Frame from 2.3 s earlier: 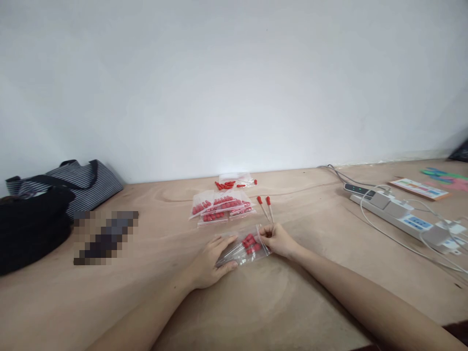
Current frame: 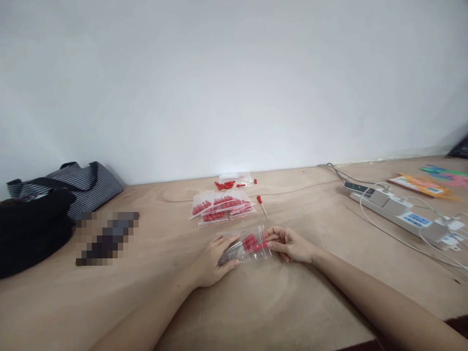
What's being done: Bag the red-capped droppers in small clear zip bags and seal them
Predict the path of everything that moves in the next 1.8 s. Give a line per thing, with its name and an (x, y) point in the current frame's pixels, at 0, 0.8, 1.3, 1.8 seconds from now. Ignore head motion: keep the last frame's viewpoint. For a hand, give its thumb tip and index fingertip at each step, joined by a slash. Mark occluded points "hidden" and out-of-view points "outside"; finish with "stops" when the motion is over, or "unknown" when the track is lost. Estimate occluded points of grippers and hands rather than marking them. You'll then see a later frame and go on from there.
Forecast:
right hand: (266, 245)/(264, 244) (255, 256)/(262, 257) (262, 206)/(265, 205) unknown

